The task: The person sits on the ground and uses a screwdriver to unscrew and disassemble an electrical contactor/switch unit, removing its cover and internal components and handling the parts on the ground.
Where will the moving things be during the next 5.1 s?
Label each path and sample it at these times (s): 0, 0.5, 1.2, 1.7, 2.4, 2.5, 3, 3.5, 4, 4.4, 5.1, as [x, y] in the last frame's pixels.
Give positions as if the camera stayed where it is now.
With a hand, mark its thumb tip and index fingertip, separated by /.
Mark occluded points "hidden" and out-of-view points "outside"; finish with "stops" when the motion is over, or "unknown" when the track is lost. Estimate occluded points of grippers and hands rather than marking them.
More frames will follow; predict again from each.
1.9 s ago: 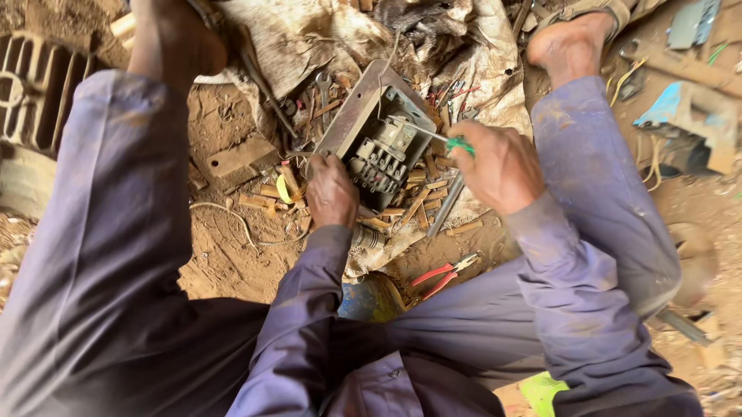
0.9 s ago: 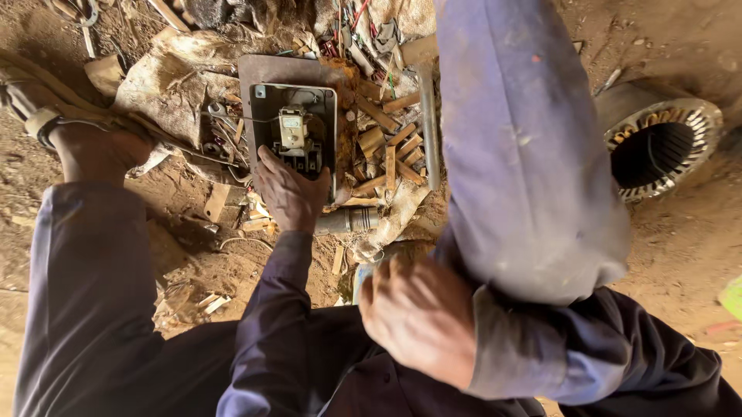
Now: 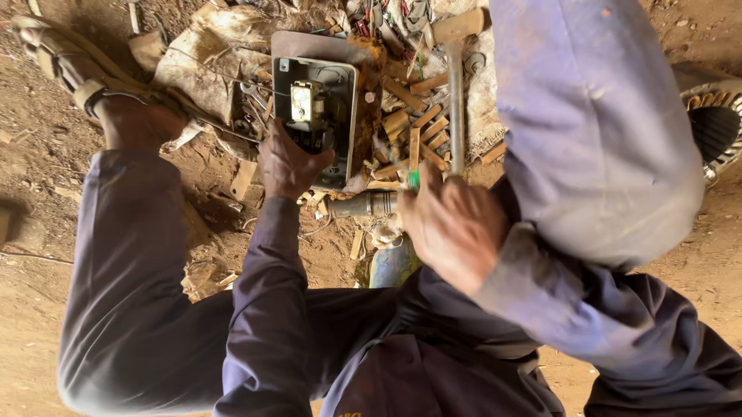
green-handled screwdriver: [414, 176] [392, 104] [381, 107] [386, 96] [392, 85] [393, 83] [395, 88] [400, 73] [400, 65] [362, 89] [285, 106]
open grey metal switch box: [315, 123] [318, 107] [305, 109] [310, 105] [319, 106] [323, 105] [328, 108] [342, 118] [350, 113] [352, 110] [345, 105]
grey electrical contactor unit: [307, 114] [319, 107] [306, 111] [305, 82] [317, 89] [314, 91] [321, 103] [322, 115] stops
left hand: [332, 151]/[286, 126] [360, 139]/[284, 113] [334, 147]/[291, 124] [338, 122]/[285, 87] [355, 140]/[322, 67] [351, 141]/[319, 66] [350, 156]/[309, 86] [280, 112]/[285, 114] [286, 69]/[297, 71] [290, 68]/[298, 66] [290, 57]/[293, 56]
right hand: [418, 202]/[422, 186] [365, 160]/[390, 119] [344, 152]/[376, 112] [350, 144]/[378, 98] [369, 148]/[371, 93] [368, 150]/[375, 95] [370, 153]/[393, 96] [376, 103]/[384, 81] [386, 95]/[385, 76] [366, 108]/[365, 77] [294, 117]/[287, 109]

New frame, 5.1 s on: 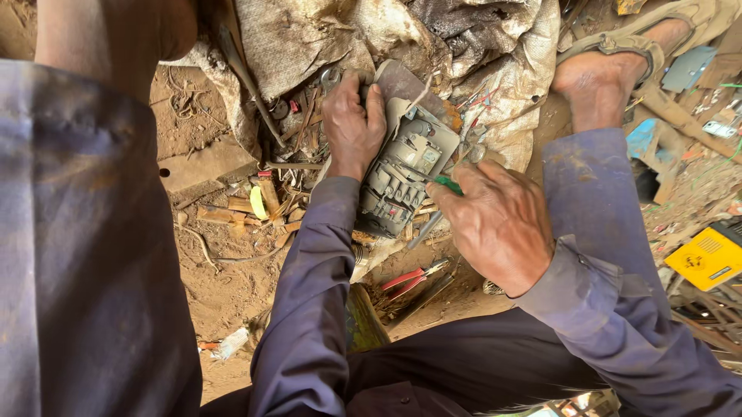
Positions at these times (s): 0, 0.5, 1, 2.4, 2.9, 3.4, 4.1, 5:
right hand: [453, 205]/[436, 185] [452, 202]/[433, 183] [448, 197]/[433, 178] [442, 198]/[447, 171] [454, 206]/[449, 188] [447, 191]/[455, 194] [432, 204]/[442, 199] [446, 192]/[448, 187]

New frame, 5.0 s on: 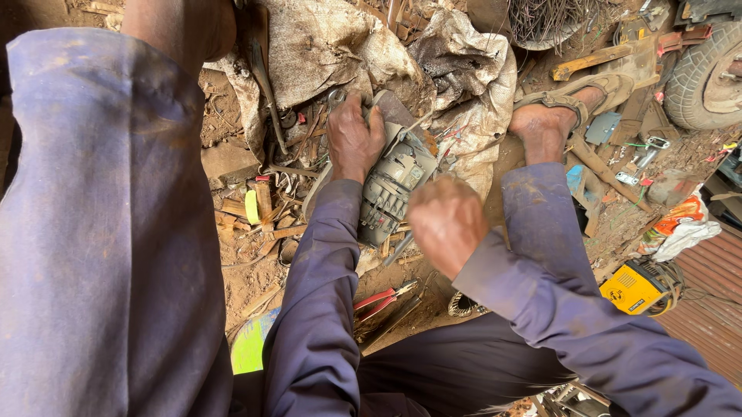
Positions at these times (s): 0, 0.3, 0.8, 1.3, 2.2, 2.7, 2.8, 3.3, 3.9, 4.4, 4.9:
green-handled screwdriver: hidden hidden hidden [432, 194] [428, 207] [437, 207] [440, 206] [447, 203] [450, 207] [449, 206] [437, 210]
grey electrical contactor unit: [392, 191] [392, 191] [375, 211] [380, 208] [381, 216] stops
left hand: [374, 106]/[369, 104] [374, 109]/[366, 108] [404, 184]/[416, 171] [411, 193]/[418, 181] [426, 212]/[431, 194] [424, 207]/[421, 202] [428, 205]/[422, 200] [436, 201]/[428, 197] [424, 213]/[428, 204] [426, 205]/[430, 200] [428, 206]/[433, 204]
right hand: [428, 205]/[430, 202] [416, 197]/[411, 181] [440, 190]/[442, 129] [439, 210]/[445, 202] [441, 219]/[442, 200] [438, 219]/[448, 201] [440, 217]/[452, 201] [449, 213]/[460, 196] [445, 210]/[457, 202] [443, 211]/[455, 203] [446, 228]/[442, 212]

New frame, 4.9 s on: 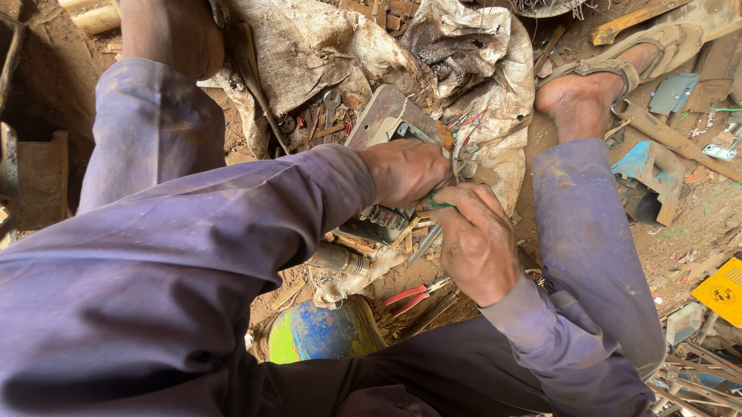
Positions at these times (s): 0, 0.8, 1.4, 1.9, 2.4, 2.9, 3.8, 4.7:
right hand: [443, 222]/[435, 205] [436, 218]/[448, 196] [445, 222]/[435, 208] [445, 208]/[451, 193] [443, 211]/[448, 196] [456, 216]/[443, 201] [444, 209]/[455, 194] [451, 218]/[447, 204]

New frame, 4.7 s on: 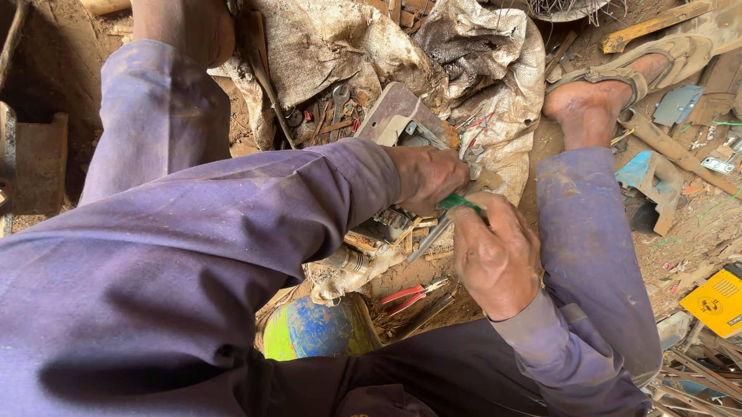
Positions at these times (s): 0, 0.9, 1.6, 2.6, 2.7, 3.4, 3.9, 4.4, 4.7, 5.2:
left hand: [437, 210]/[446, 189] [439, 205]/[442, 192] [442, 208]/[440, 193] [448, 199]/[444, 181] [450, 202]/[443, 186] [435, 210]/[443, 193] [436, 209]/[443, 193] [450, 205]/[449, 191] [431, 206]/[442, 188] [444, 208]/[445, 189]
right hand: [457, 220]/[454, 207] [450, 216]/[458, 200] [443, 221]/[452, 203] [445, 215]/[457, 190] [448, 212]/[457, 193] [456, 215]/[449, 199] [462, 221]/[447, 201] [448, 217]/[461, 193] [462, 224]/[450, 210] [450, 218]/[459, 190]

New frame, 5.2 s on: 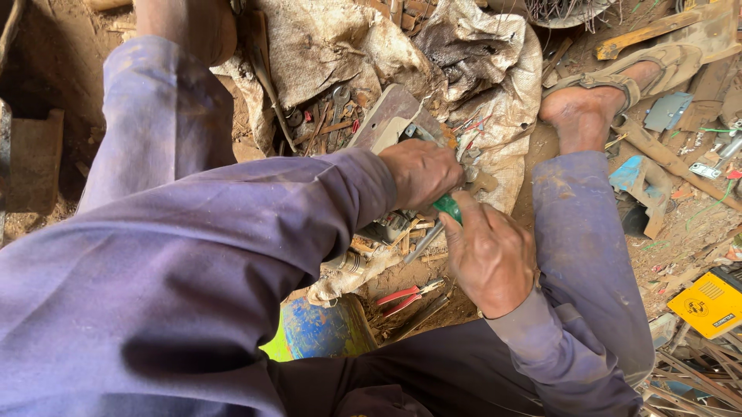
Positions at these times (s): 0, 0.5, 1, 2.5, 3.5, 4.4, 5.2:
green-handled screwdriver: [445, 205] [450, 205] [442, 208] [598, 299] [627, 294] [567, 372] [492, 359]
grey electrical contactor unit: [395, 218] [394, 218] [393, 218] [362, 186] [327, 271] [383, 269] [405, 284]
left hand: [442, 210]/[443, 190] [447, 212]/[448, 191] [445, 211]/[443, 191] [372, 172]/[351, 158] [333, 238]/[359, 219] [352, 246]/[395, 229] [419, 268]/[431, 244]
right hand: [448, 219]/[457, 192] [445, 216]/[457, 196] [448, 221]/[447, 206] [594, 298]/[609, 297] [670, 306]/[643, 296] [531, 383]/[537, 365] [478, 370]/[493, 350]

